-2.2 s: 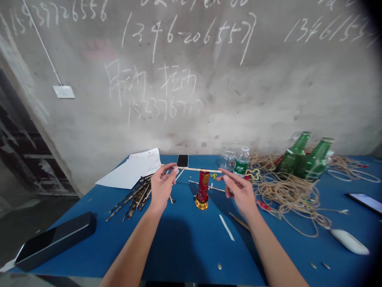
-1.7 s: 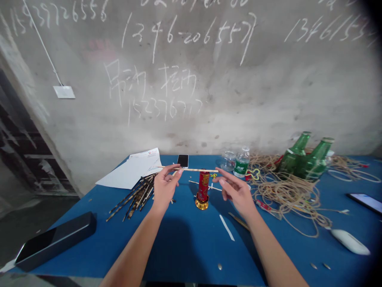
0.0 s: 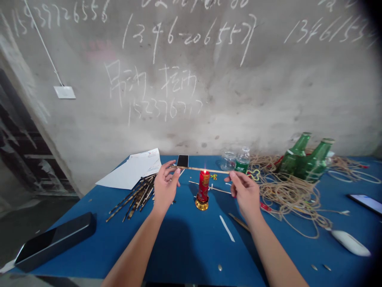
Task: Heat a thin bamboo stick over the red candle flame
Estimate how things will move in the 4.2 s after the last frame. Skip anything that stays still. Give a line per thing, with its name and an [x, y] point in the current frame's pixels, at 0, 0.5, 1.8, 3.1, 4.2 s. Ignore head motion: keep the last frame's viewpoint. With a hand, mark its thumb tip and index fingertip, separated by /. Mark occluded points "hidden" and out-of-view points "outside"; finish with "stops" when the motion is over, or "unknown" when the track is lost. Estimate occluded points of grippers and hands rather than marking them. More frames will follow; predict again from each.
thin bamboo stick: [204, 170] [204, 169] [197, 170] [193, 170] [189, 169]
left hand: [180, 169]/[176, 162] [177, 167]/[176, 165] [172, 166]/[166, 157] [169, 165]/[163, 162] [166, 165]/[160, 162]
right hand: [232, 173]/[228, 173] [235, 172]/[231, 170] [226, 175]/[222, 171] [225, 177]/[220, 171] [223, 179]/[217, 171]

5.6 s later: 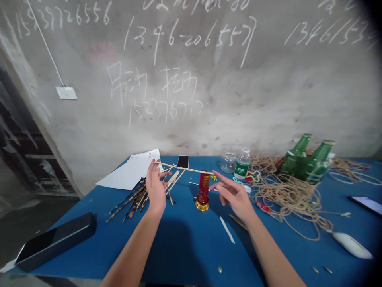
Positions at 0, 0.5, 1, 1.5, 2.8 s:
thin bamboo stick: [184, 168] [183, 168] [182, 167] [182, 167] [201, 168]
left hand: [160, 167]/[155, 158] [160, 167]/[152, 157] [160, 167]/[152, 158] [159, 166]/[152, 158] [170, 167]/[170, 164]
right hand: [218, 185]/[212, 171] [216, 187]/[211, 171] [215, 188]/[211, 170] [215, 189]/[210, 170] [233, 174]/[232, 166]

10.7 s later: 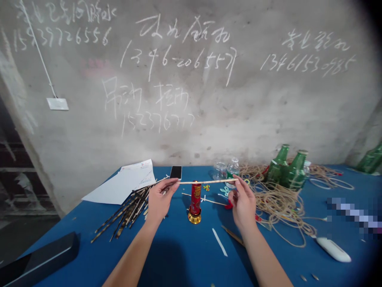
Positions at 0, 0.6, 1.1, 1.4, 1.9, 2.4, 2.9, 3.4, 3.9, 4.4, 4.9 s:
thin bamboo stick: [207, 183] [213, 182] [216, 182] [218, 183] [220, 183] [222, 183] [221, 183] [218, 183] [214, 183] [210, 183] [208, 182]
left hand: [178, 184]/[178, 181] [184, 183]/[184, 181] [185, 186]/[187, 184] [186, 187]/[189, 183] [188, 189]/[190, 183] [189, 190]/[192, 183] [189, 190]/[192, 183] [184, 188]/[188, 181] [182, 187]/[185, 182] [178, 186]/[181, 182] [176, 186]/[179, 182]
right hand: [237, 180]/[234, 176] [243, 180]/[241, 176] [246, 180]/[245, 176] [249, 181]/[247, 178] [251, 181]/[249, 179] [252, 183]/[250, 179] [252, 183]/[250, 179] [249, 182]/[246, 180] [246, 182]/[243, 180] [241, 181]/[239, 179] [240, 181]/[237, 179]

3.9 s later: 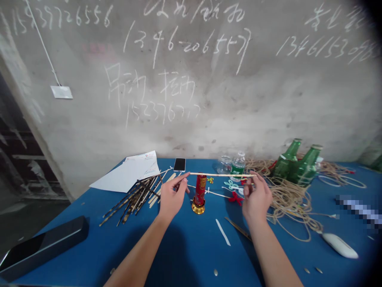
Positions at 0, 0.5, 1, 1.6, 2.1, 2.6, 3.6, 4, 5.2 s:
thin bamboo stick: [220, 175] [216, 175] [214, 174] [213, 175] [212, 174] [211, 174] [209, 174] [208, 174] [205, 174]
left hand: [187, 178]/[190, 173] [183, 176]/[186, 173] [181, 177]/[184, 172] [180, 177]/[183, 174] [179, 177]/[183, 173] [178, 177]/[182, 174] [176, 177]/[179, 172] [177, 177]/[179, 173] [177, 173]/[175, 175]
right hand: [253, 175]/[250, 173] [249, 174]/[246, 172] [248, 174]/[244, 172] [246, 174]/[243, 172] [245, 174]/[242, 171] [245, 174]/[242, 172] [242, 175]/[239, 172] [242, 175]/[238, 172] [238, 174]/[235, 176]

